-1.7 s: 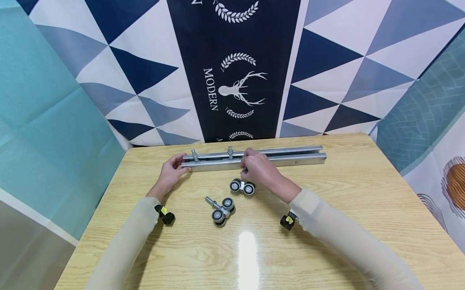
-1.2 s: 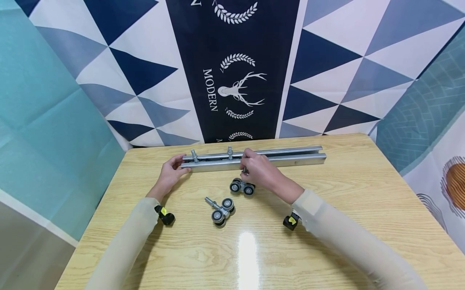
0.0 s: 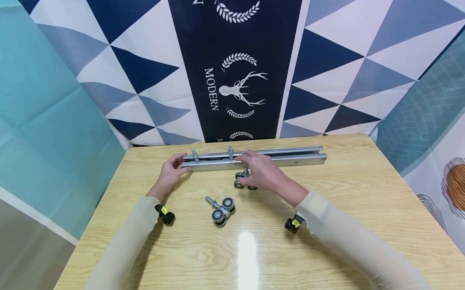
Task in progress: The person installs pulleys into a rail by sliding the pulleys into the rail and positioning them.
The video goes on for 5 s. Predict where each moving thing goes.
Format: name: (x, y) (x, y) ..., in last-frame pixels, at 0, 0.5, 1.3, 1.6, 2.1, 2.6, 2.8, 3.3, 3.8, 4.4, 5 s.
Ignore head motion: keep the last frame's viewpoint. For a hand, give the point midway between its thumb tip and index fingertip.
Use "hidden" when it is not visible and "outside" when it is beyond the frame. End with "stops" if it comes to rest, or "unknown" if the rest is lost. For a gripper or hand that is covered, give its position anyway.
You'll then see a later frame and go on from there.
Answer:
four-wheel metal pulley with bolt: (245, 180) (244, 180) (245, 182) (245, 183) (255, 175) (269, 168) (275, 165) (290, 159) (305, 155) (325, 149) (337, 147)
right hand: (244, 169) (246, 176) (252, 178) (253, 178) (263, 170) (278, 162) (283, 160) (300, 152) (315, 148) (335, 142) (346, 142)

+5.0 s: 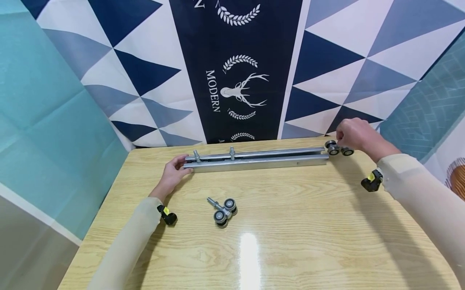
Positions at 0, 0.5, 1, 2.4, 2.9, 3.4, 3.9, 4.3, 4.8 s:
four-wheel metal pulley with bolt: (339, 148) (337, 153) (336, 157) (337, 155) (336, 155) (335, 156) (323, 153) (311, 152) (293, 153)
right hand: (348, 142) (349, 147) (344, 149) (346, 141) (345, 141) (344, 140) (331, 141) (319, 142) (300, 144)

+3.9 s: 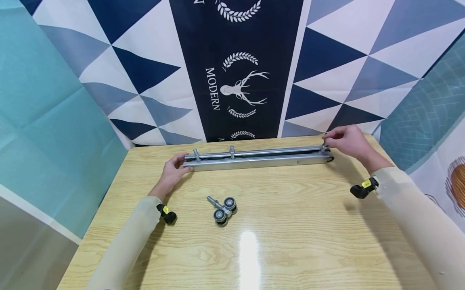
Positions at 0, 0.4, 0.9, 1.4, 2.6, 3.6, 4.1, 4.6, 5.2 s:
four-wheel metal pulley with bolt: (323, 152) (311, 151) (293, 152) (274, 152) stops
right hand: (332, 139) (320, 141) (301, 143) (281, 145) (276, 141) (260, 155) (243, 167) (224, 178) (211, 193)

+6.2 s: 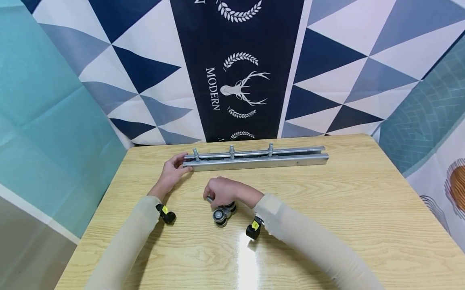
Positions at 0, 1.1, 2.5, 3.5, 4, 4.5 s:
right hand: (215, 203) (216, 196) (222, 193) (219, 200) (223, 200) (225, 201)

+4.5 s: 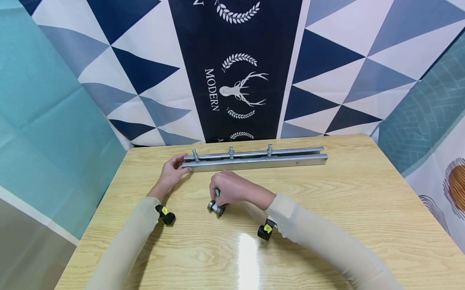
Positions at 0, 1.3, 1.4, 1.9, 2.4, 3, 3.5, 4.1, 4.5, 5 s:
four-wheel metal pulley with bolt: (217, 205) (225, 200) (229, 199) (244, 194) (260, 191) (277, 182) (293, 169) (311, 161) (324, 157) (338, 155)
right hand: (224, 202) (233, 197) (237, 196) (252, 192) (269, 188) (287, 178) (301, 164) (320, 154) (331, 149) (344, 148)

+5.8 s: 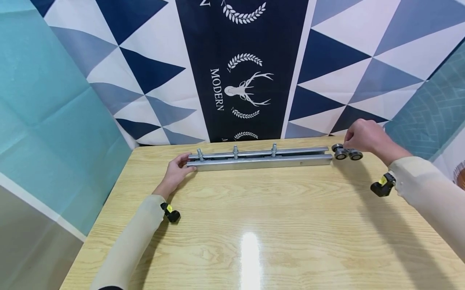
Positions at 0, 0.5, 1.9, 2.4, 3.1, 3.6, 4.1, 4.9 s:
four-wheel metal pulley with bolt: (347, 152) (345, 151) (341, 157) (342, 155) (342, 155) (341, 156) (340, 156) (325, 153)
right hand: (354, 146) (351, 144) (344, 150) (345, 140) (350, 140) (351, 143) (350, 142) (334, 141)

